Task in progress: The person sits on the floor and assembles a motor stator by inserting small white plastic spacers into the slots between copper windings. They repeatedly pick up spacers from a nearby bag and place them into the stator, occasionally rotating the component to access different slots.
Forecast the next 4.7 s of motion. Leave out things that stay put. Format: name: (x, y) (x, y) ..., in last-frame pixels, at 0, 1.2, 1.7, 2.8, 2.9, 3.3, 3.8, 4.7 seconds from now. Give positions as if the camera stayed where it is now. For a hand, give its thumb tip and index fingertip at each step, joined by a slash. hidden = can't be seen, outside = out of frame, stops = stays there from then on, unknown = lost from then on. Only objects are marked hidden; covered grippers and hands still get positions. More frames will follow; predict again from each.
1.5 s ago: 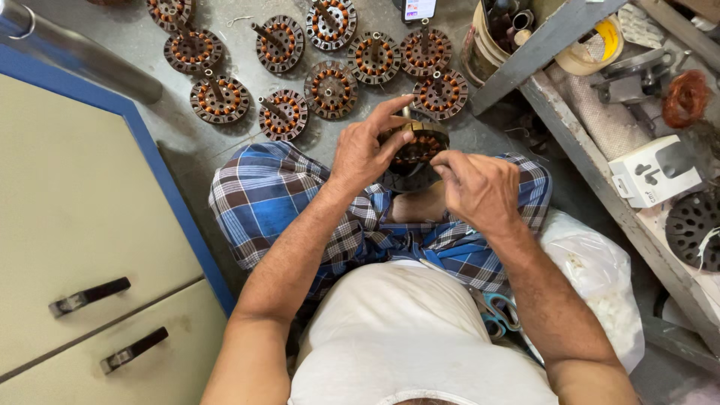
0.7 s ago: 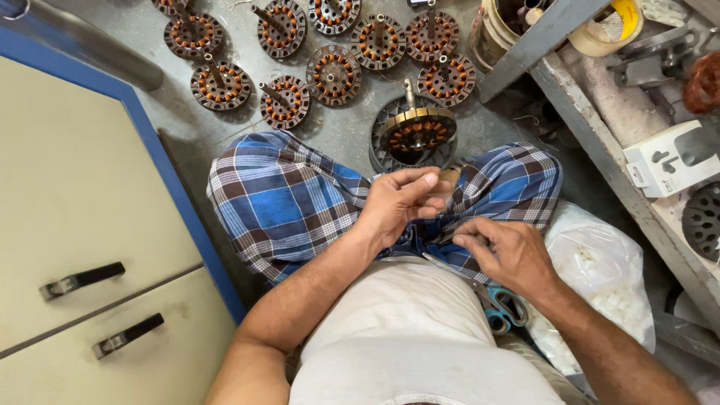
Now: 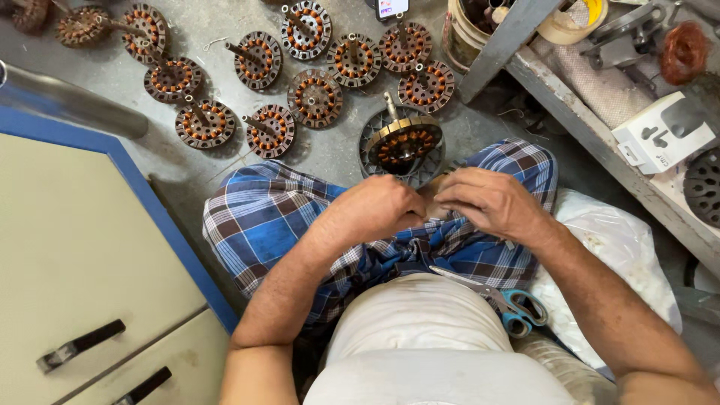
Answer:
left hand: (417, 222)/(416, 220) (382, 149)/(388, 139) stops
right hand: (447, 207)/(438, 193) (441, 167)/(449, 144) (406, 147)/(410, 139) (412, 141)/(416, 128) (408, 150)/(412, 134) (404, 151)/(406, 156) (405, 143)/(409, 143) (402, 155)/(417, 150)

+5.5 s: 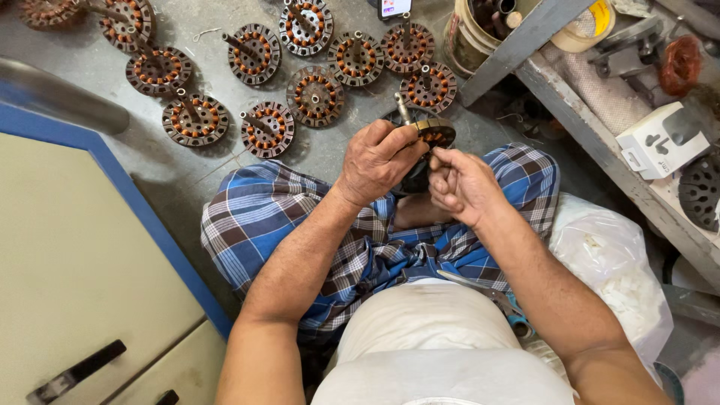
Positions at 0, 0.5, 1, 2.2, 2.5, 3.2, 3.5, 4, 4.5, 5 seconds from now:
right hand: (437, 148)/(433, 167) (433, 153)/(435, 156) (434, 153)/(435, 156) (439, 147)/(435, 172) (433, 161)/(443, 155) (435, 147)/(428, 164) (429, 162)/(443, 157) (434, 159)/(443, 149) (433, 158)/(447, 157) (444, 141)/(457, 134)

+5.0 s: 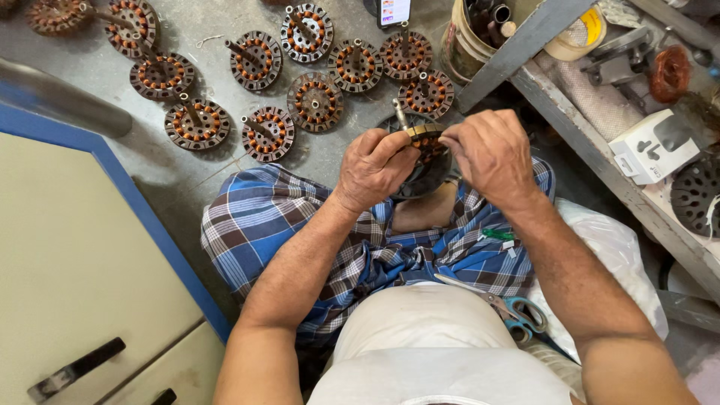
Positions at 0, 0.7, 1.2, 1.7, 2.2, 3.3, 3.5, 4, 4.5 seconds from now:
left hand: (414, 156)/(415, 150) (410, 155)/(411, 149) (412, 161)/(413, 152) (429, 160)/(427, 118) (421, 149)/(413, 130) (407, 151)/(412, 126) (408, 149)/(413, 130) (408, 146)/(413, 130) (414, 150)/(415, 127)
right hand: (441, 142)/(453, 135) (417, 120)/(424, 110) (410, 118)/(412, 110) (400, 93)/(406, 84) (430, 141)/(412, 135) (453, 131)/(454, 120) (452, 120)/(455, 110) (467, 180)/(468, 171) (468, 214)/(467, 205)

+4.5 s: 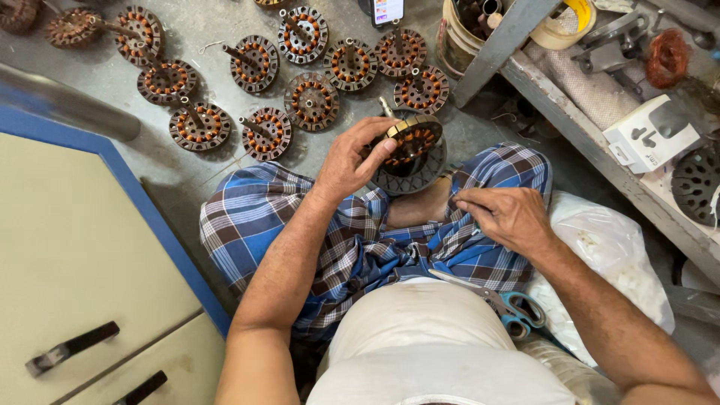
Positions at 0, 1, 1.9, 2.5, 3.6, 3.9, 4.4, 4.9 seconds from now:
copper-wound motor stator with steel shaft: (408, 139) (424, 137) (419, 135) (412, 132) stops
left hand: (397, 141)/(399, 119) (458, 195)/(463, 192) (413, 173)/(412, 168) (413, 145)/(415, 138) (405, 150)/(411, 137) (408, 150)/(409, 137) (408, 147)/(414, 132) (410, 144)/(410, 130)
right hand: (460, 206)/(459, 197) (537, 244)/(533, 233) (471, 186)/(468, 173) (472, 184)/(468, 170) (426, 143)/(429, 139) stops

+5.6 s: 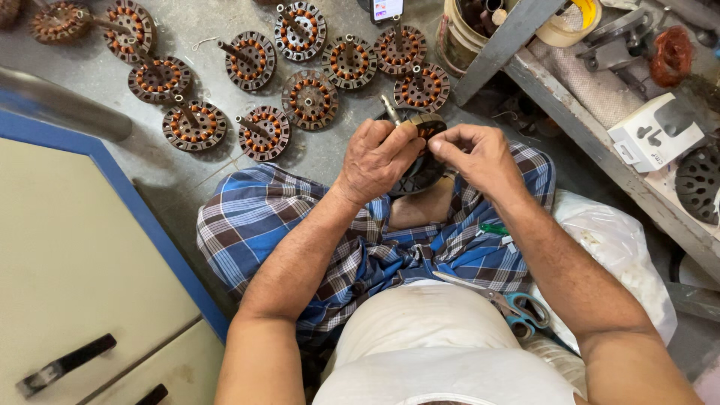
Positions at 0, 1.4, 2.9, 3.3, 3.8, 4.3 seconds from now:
right hand: (433, 145)/(435, 141) (436, 141)/(434, 158) (432, 155)/(438, 146) (435, 153)/(447, 156) (441, 144)/(437, 151) (440, 139)/(436, 167)

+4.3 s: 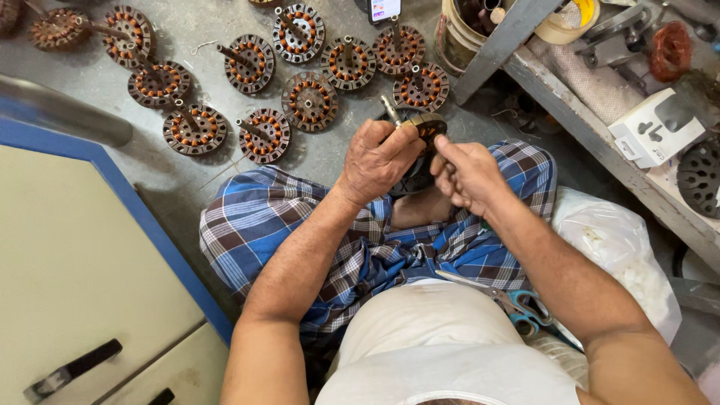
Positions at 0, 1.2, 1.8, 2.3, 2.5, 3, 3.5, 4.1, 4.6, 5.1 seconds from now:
right hand: (439, 140)/(435, 167) (439, 150)/(448, 151) (433, 160)/(441, 146) (434, 157)/(446, 155) (434, 151)/(438, 149) (433, 154)/(439, 146) (431, 158)/(440, 150) (432, 156)/(442, 148) (431, 161)/(444, 158) (444, 131)/(450, 126)

